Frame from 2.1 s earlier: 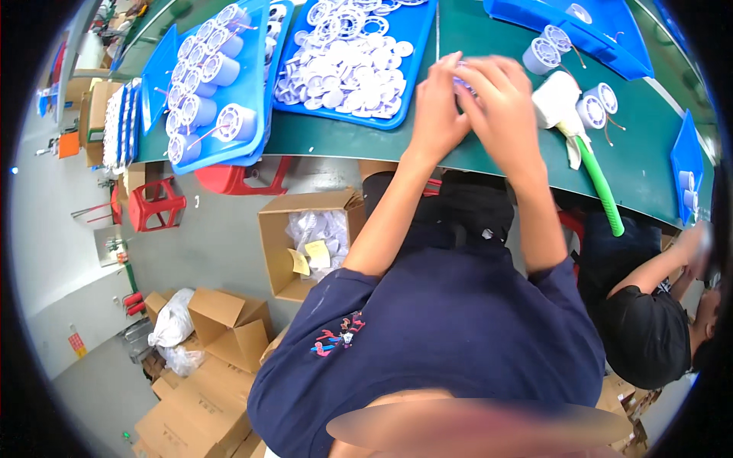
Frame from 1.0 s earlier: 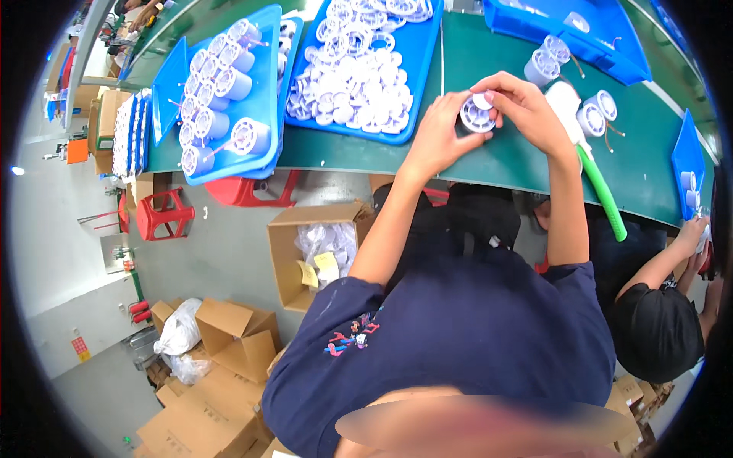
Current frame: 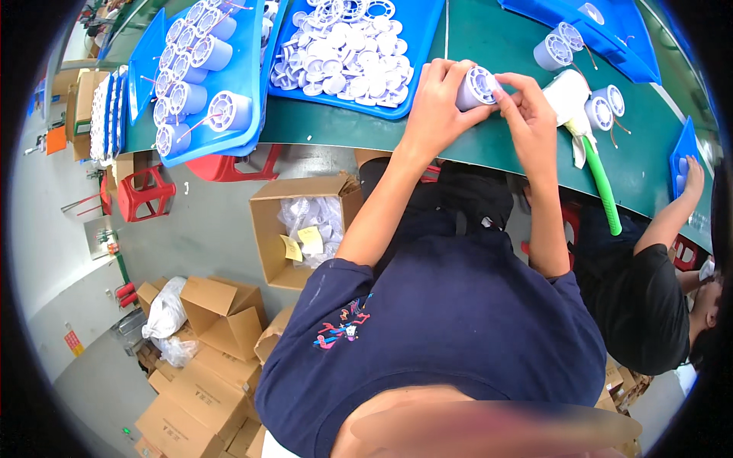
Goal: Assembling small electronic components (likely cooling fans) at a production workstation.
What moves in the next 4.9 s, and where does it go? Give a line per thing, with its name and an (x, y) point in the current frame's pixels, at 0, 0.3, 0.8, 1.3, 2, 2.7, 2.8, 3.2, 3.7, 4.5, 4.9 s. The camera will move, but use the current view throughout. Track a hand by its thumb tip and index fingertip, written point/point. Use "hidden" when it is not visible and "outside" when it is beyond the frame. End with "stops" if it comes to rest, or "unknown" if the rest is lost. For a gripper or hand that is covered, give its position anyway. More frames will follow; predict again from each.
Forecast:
white cylindrical housing with wire: (476, 88) (475, 89) (472, 87) (477, 86) (468, 84) (466, 83) (467, 84) (465, 84) (466, 84) (492, 95) (493, 94)
green-handled mallet with white wrapped head: (583, 134) (583, 134) (583, 134) (583, 134) (583, 134) (583, 134) (583, 134) (583, 134) (583, 134) (578, 136) (604, 137)
small white plastic cap: (488, 85) (485, 84) (474, 85) (480, 83) (471, 81) (467, 80) (468, 80) (467, 79) (468, 79) (495, 92) (497, 90)
white spoked plastic ring: hidden hidden hidden (388, 10) (488, 53) (471, 80) (469, 78) (467, 79) (468, 79) (495, 92) (497, 90)
left hand: (486, 105)/(473, 67) (485, 104)/(473, 69) (484, 105)/(468, 65) (492, 108)/(472, 63) (483, 106)/(457, 53) (474, 102)/(444, 48) (475, 101)/(443, 48) (470, 104)/(442, 51) (476, 104)/(446, 52) (504, 115)/(486, 73) (503, 116)/(488, 71)
right hand: (495, 95)/(496, 81) (490, 95)/(491, 82) (468, 63)/(469, 55) (401, 19)/(391, 8) (487, 56)/(493, 30) (479, 102)/(476, 59) (476, 101)/(472, 59) (471, 101)/(470, 62) (470, 101)/(474, 59) (563, 121)/(586, 101) (614, 111)/(591, 102)

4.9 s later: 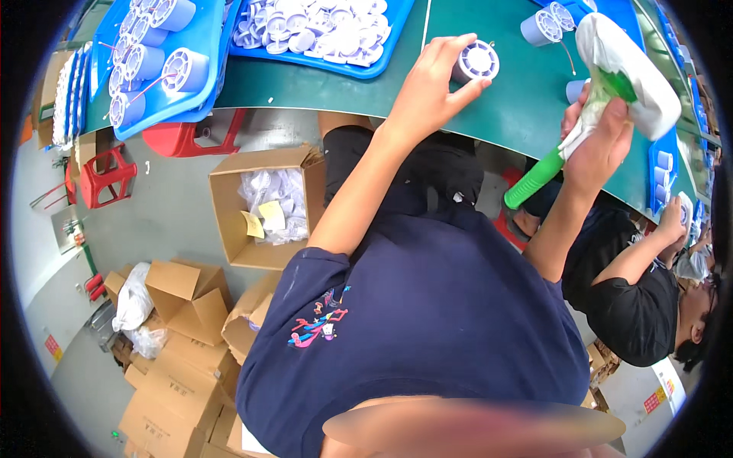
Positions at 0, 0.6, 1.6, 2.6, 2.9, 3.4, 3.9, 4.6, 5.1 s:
white cylindrical housing with wire: (475, 63) (469, 70) (473, 64) (465, 65) (463, 63) (460, 68) (460, 68) (461, 64) (463, 61)
green-handled mallet with white wrapped head: (596, 114) (543, 110) (537, 112) (532, 106) (532, 108) (563, 110) (545, 84) (566, 79) (546, 72)
white spoked plastic ring: (480, 60) (475, 67) (477, 62) (470, 62) (467, 60) (465, 64) (465, 63) (466, 60) (469, 59)
left hand: (485, 86)/(472, 39) (481, 87)/(460, 32) (482, 83)/(471, 34) (483, 82)/(461, 29) (484, 82)/(460, 30) (477, 76)/(455, 26) (476, 74)/(449, 29) (477, 74)/(456, 34) (481, 73)/(463, 36)
right hand: (604, 92)/(580, 82) (561, 79)/(535, 92) (549, 87)/(534, 92) (539, 83)/(528, 85) (545, 85)/(532, 91) (564, 82)/(545, 86) (543, 56)/(539, 52) (560, 51)/(547, 56) (535, 53)/(533, 51)

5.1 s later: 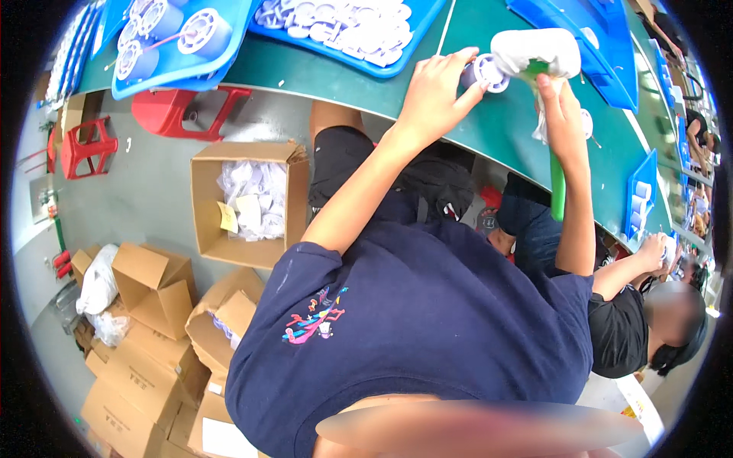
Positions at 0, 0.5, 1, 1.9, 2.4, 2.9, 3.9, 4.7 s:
white cylindrical housing with wire: (486, 73) (577, 129) stops
white cylindrical housing with wire: (545, 57) (545, 57) (545, 57) (456, 67) (455, 91) stops
green-handled mallet with white wrapped head: (546, 97) (539, 137) (553, 143) stops
white spoked plastic ring: (491, 72) (582, 129) stops
small white plastic cap: hidden hidden hidden hidden hidden outside (463, 91) (460, 89)
left hand: (487, 90)/(475, 52) (518, 167)/(520, 125) (492, 114)/(475, 120) (456, 90)/(463, 37) (459, 111)/(464, 64) (462, 115)/(456, 71) (449, 114)/(455, 71) (456, 116)/(449, 74)
right hand: (540, 79)/(536, 76) (525, 136)/(544, 115) (560, 137)/(579, 132) (467, 77)/(466, 46) (463, 36)/(460, 26) outside (467, 93)/(469, 80) (467, 100)/(466, 88)

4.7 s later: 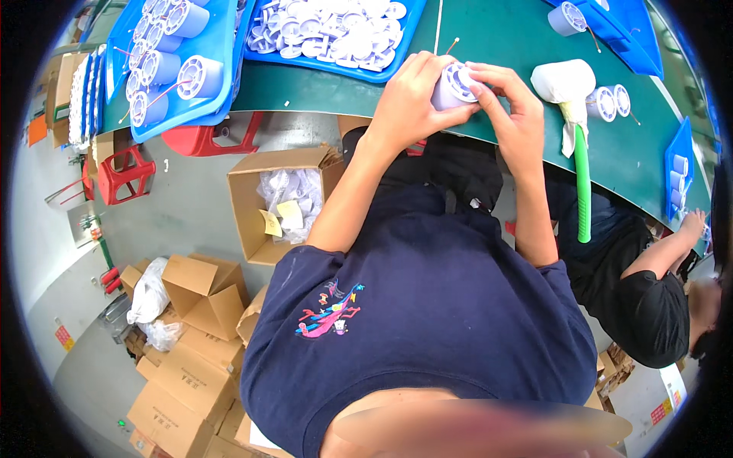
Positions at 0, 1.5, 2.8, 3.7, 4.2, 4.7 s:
white cylindrical housing with wire: (456, 87) (454, 79) (443, 80) (467, 71) stops
green-handled mallet with white wrapped head: (576, 123) (576, 123) (576, 123) (576, 123) (575, 117) (544, 112)
small white plastic cap: (466, 78) (457, 74) (446, 78) (468, 68) stops
white spoked plastic ring: hidden outside (474, 31) (468, 67) stops
left hand: (469, 106)/(453, 63) (470, 102)/(446, 57) (454, 103)/(440, 50) (478, 93)/(452, 43) (481, 95)/(457, 44) (476, 93)/(459, 43)
right hand: (475, 88)/(472, 75) outside (470, 47)/(481, 20) (463, 87)/(480, 50) (558, 108)/(585, 100) (529, 101)/(555, 86)

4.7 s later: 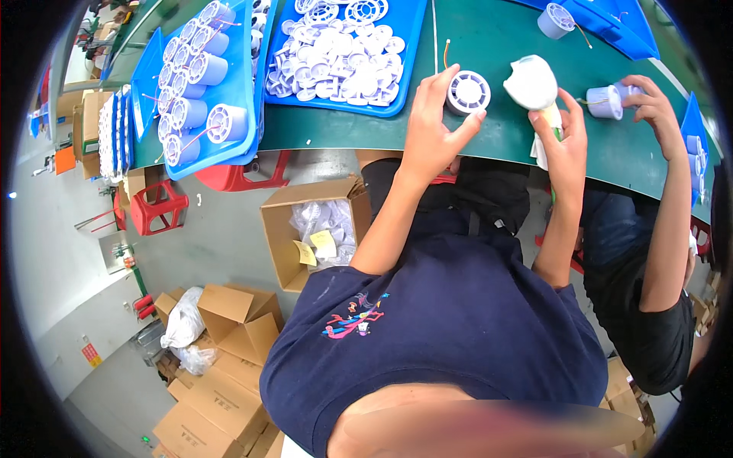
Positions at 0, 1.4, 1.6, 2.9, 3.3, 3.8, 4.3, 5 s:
white cylindrical housing with wire: (466, 94) (484, 102) (482, 103) (485, 105) (484, 106) (490, 106) (487, 113) (488, 101)
green-handled mallet with white wrapped head: (546, 124) (497, 73) (497, 73) (497, 73) (520, 102) (559, 141) (549, 129) (529, 143)
small white plastic cap: (468, 92) (482, 101) (480, 101) (482, 103) (482, 105) (485, 104) (483, 108) (482, 99)
white spoked plastic ring: (468, 92) (486, 101) (483, 101) (485, 103) (485, 105) (492, 104) (489, 112) (491, 99)
left hand: (482, 114)/(459, 68) (483, 124)/(471, 77) (480, 126)/(472, 79) (487, 131)/(470, 78) (493, 129)/(471, 81) (494, 125)/(476, 83) (495, 135)/(474, 84) (490, 121)/(468, 74)
right hand: (534, 115)/(557, 94) (474, 122)/(493, 77) (474, 121)/(488, 81) (477, 127)/(490, 82) (510, 98)/(539, 65) (558, 141)/(555, 137) (550, 134)/(542, 133) (558, 133)/(536, 146)

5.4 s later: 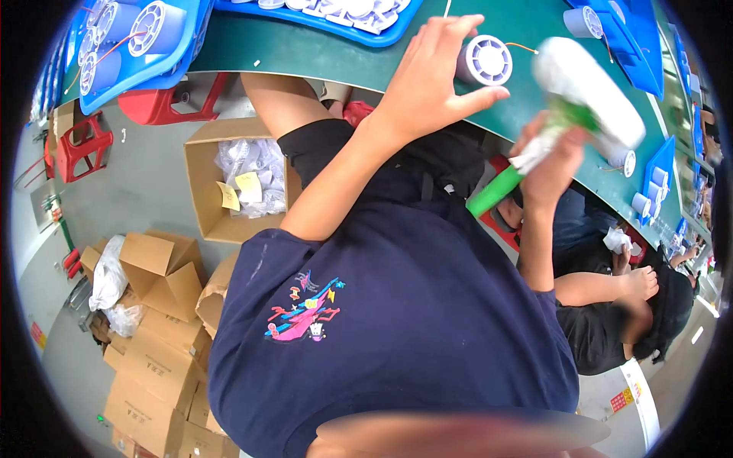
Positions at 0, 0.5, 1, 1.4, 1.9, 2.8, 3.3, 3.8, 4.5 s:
white cylindrical housing with wire: (484, 61) (471, 68) (467, 72) (468, 79) (505, 83) (623, 106) (609, 104) stops
white cylindrical housing with wire: (583, 23) (583, 23) (583, 23) (583, 23) (583, 23) (583, 23) (568, 5) (600, 32) (505, 42)
green-handled mallet with white wrapped head: (560, 128) (549, 104) (554, 107) (602, 116) (568, 81) (575, 91) stops
small white plastic cap: (489, 60) (492, 64) (495, 67) (495, 67) (497, 78) hidden hidden hidden hidden
white spoked plastic ring: (489, 60) (479, 67) (476, 70) (478, 77) (508, 82) (626, 106) (617, 106) stops
left hand: (492, 88)/(479, 21) (491, 81)/(487, 13) (490, 90)/(480, 17) (490, 90)/(484, 24) (493, 109)/(497, 52) (609, 99)/(610, 70) (578, 29)/outside (591, 41)/(595, 10) (502, 62)/(487, 14)
right hand: (588, 124)/(543, 99) (598, 100)/(552, 84) (600, 94)/(558, 85) (623, 93)/(572, 81) (556, 78)/(577, 73) (614, 236)/(598, 226) (582, 190)/(576, 175) (634, 240)/(648, 225) (596, 365)/(543, 436)

